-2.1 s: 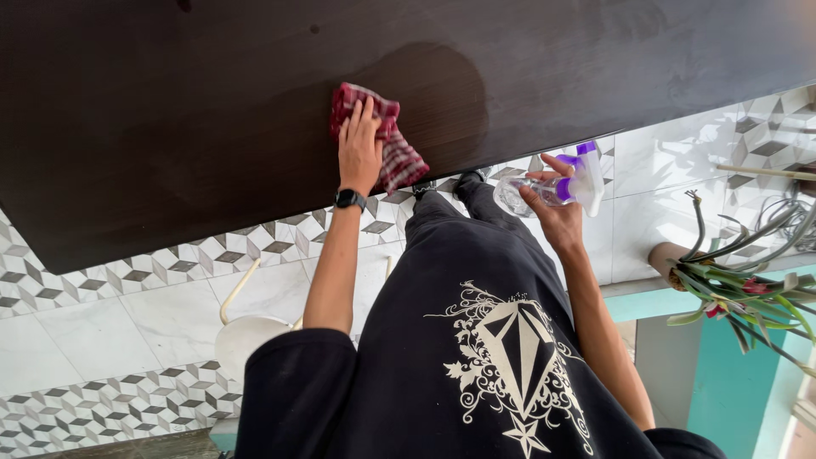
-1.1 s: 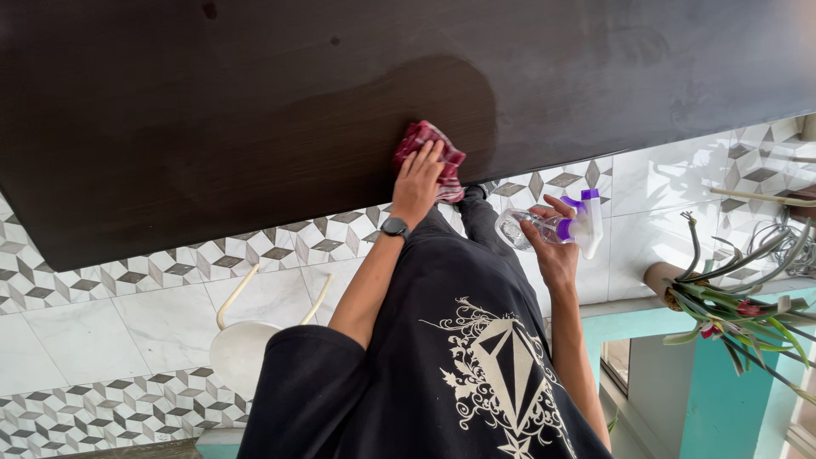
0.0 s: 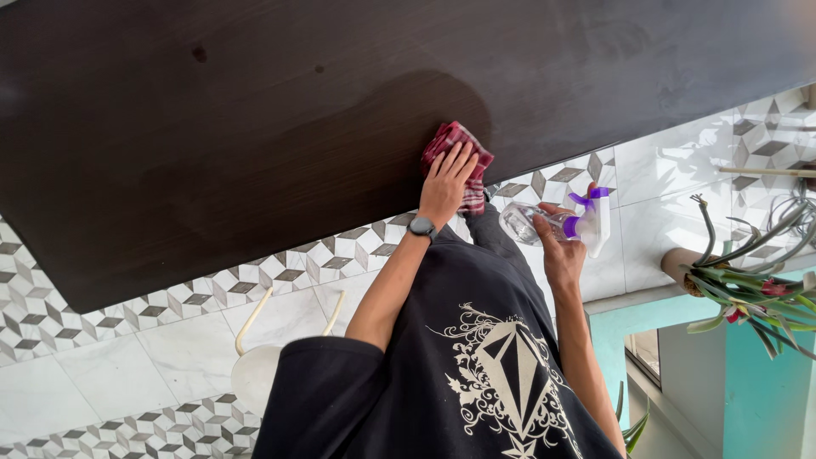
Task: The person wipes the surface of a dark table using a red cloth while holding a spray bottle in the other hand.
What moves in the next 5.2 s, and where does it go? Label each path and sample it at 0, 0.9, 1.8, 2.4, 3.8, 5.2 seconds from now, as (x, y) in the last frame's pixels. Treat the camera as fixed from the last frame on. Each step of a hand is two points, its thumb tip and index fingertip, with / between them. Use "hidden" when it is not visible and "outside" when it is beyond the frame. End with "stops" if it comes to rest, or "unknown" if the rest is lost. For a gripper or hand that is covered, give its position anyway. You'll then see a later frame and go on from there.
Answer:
red plaid cloth: (458, 163) (409, 123) (360, 177) (401, 157) (413, 180) (402, 186)
clear spray bottle with purple and white trigger: (556, 224) (554, 225) (506, 208) (506, 210) (496, 219) (496, 223)
left hand: (460, 178)/(474, 153) (428, 124)/(423, 94) (370, 177)/(355, 149) (415, 160)/(409, 132) (419, 193)/(428, 167) (410, 203)/(418, 177)
right hand: (536, 218)/(543, 207) (535, 220)/(551, 201) (489, 207)/(494, 199) (486, 209)/(493, 172) (476, 213)/(482, 192) (475, 217)/(488, 201)

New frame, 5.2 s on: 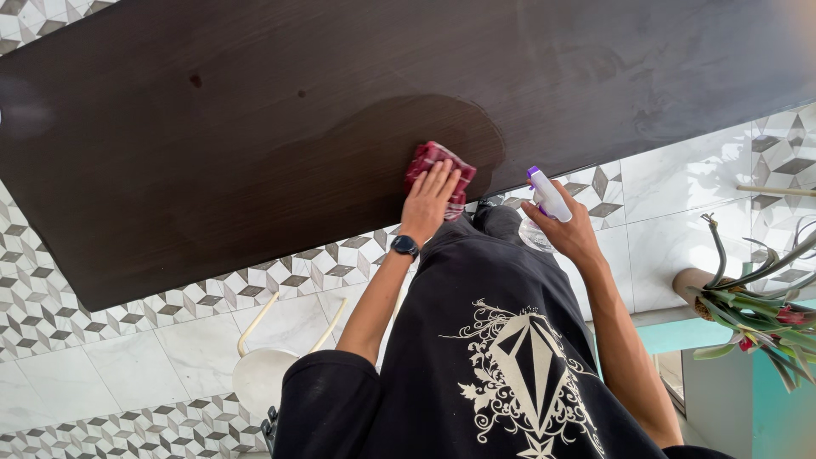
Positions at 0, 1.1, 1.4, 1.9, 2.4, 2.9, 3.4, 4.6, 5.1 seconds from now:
red plaid cloth: (440, 176) (449, 166) (414, 163) (413, 127) (416, 131) (417, 129) (422, 113) (434, 151) (451, 105)
clear spray bottle with purple and white trigger: (543, 210) (575, 159) (590, 103) (596, 94) stops
left hand: (447, 193)/(457, 166) (457, 184)/(463, 154) (424, 168)/(416, 140) (421, 118)/(412, 87) (435, 152)/(421, 102) (422, 129)/(409, 100) (436, 115)/(426, 91) (453, 157)/(444, 129) (463, 105)/(458, 75)
right hand: (522, 204)/(534, 188) (553, 158)/(563, 135) (571, 98)/(589, 70) (576, 94)/(592, 58) (575, 95)/(586, 63) stops

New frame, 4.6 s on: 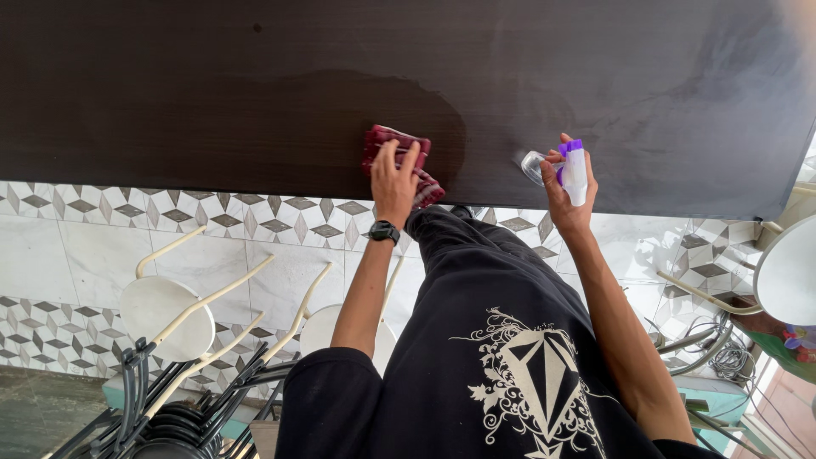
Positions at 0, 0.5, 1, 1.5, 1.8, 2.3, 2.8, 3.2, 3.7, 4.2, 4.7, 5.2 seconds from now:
red plaid cloth: (402, 161) (434, 123) (437, 176) (393, 123) (447, 121) (413, 168) (406, 110) (454, 158) (384, 130) (452, 116) (454, 161) (387, 127)
left hand: (418, 173)/(418, 144) (446, 128)/(449, 97) (452, 190)/(455, 160) (411, 122)/(404, 91) (460, 132)/(467, 100) (428, 174)/(425, 147) (423, 114)/(417, 78) (468, 176)/(474, 143) (401, 136)/(392, 101) (464, 124)/(474, 90) (459, 184)/(478, 154) (398, 138)/(407, 100)
right hand: (543, 162)/(562, 137) (541, 162)/(560, 137) (547, 160)/(567, 135) (541, 159)/(562, 134) (540, 158)/(561, 133) (541, 154)/(561, 129) (544, 152)/(563, 129) (546, 153)/(566, 130) (544, 150)/(566, 126) (551, 149)/(572, 126) (551, 144)/(573, 125) (545, 145)/(553, 145)

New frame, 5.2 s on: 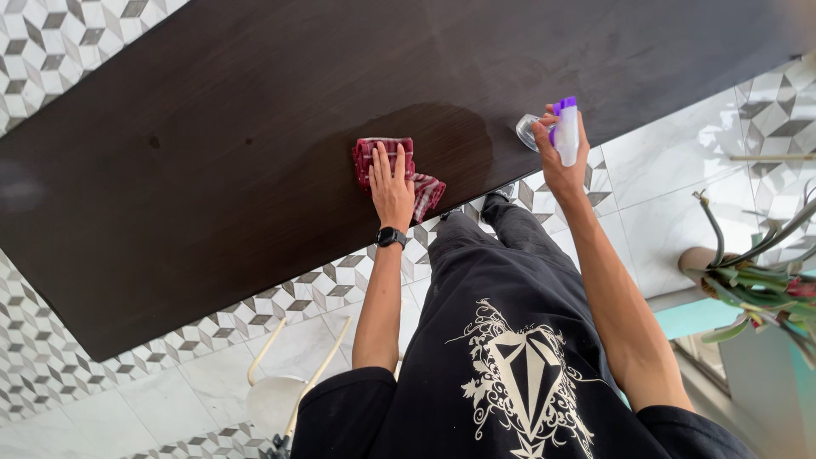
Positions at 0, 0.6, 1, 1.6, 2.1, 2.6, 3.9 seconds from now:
red plaid cloth: (394, 173) (424, 133) (441, 176) (410, 143) (460, 160) (418, 180) (434, 190)
clear spray bottle with purple and white trigger: (551, 131) (558, 199) (571, 141) (576, 149) stops
left hand: (408, 176)/(400, 144) (431, 140)/(442, 110) (446, 191)/(464, 166) (412, 150)/(426, 114) (469, 180)/(486, 151) (427, 196)/(437, 165) (433, 209)/(456, 197)
right hand: (534, 124)/(543, 119) (549, 186)/(548, 187) (558, 127)/(563, 130) (563, 139)/(571, 135) (559, 140)/(565, 139) (563, 138)/(569, 137) (562, 132)/(571, 129)

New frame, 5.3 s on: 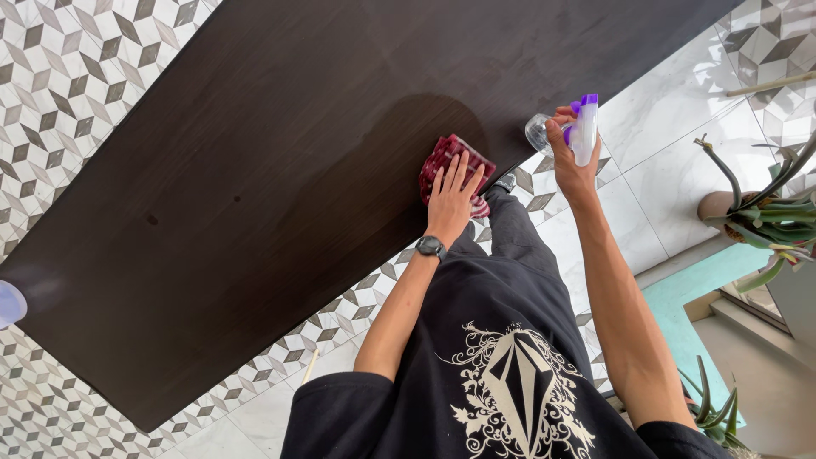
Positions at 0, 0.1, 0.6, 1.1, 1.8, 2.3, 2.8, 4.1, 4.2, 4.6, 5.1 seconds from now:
red plaid cloth: (456, 173) (451, 179) (422, 153) (463, 135) (458, 186) (437, 143) (497, 150) (496, 163) (494, 180) (458, 167) (494, 150)
clear spray bottle with purple and white trigger: (565, 131) (567, 133) (572, 134) (580, 127) (584, 125) (632, 110) (628, 113) stops
left hand: (467, 195)/(482, 163) (464, 205)/(474, 169) (439, 160)/(426, 119) (473, 138)/(479, 107) (472, 203)/(475, 176) (450, 144)/(441, 113) (513, 160)/(520, 134) (509, 174)/(519, 155) (506, 192)/(517, 174) (473, 171)/(472, 147) (507, 158)/(516, 141)
right hand: (548, 122)/(552, 124) (550, 124)/(554, 125) (554, 126)/(559, 126) (560, 124)/(568, 118) (564, 126)/(568, 117) (616, 102)/(618, 94) (609, 106)/(613, 96) stops

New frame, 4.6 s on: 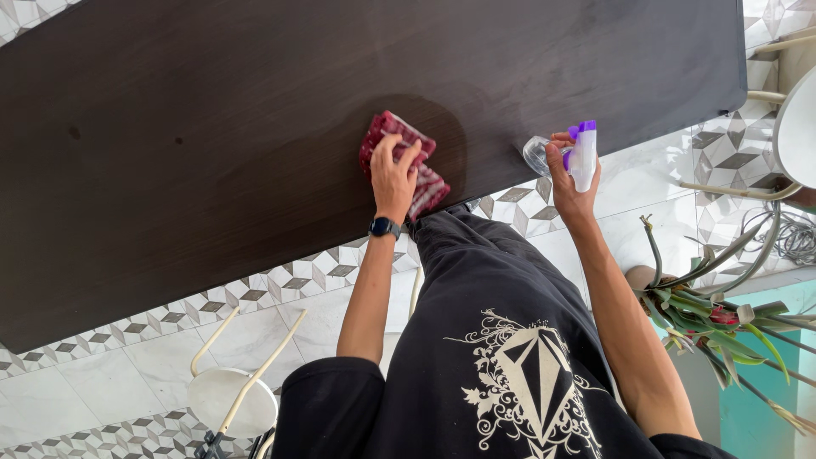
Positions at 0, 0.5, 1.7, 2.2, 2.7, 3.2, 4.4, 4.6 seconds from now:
red plaid cloth: (402, 159) (441, 152) (453, 153) (444, 175) (415, 129) (453, 171) (464, 173) (450, 186)
left hand: (415, 167)/(420, 143) (451, 164)/(463, 150) (472, 168)/(479, 148) (460, 202)/(461, 177) (424, 139)/(425, 118) (468, 189)/(474, 175) (481, 195)/(488, 178) (464, 213)/(468, 197)

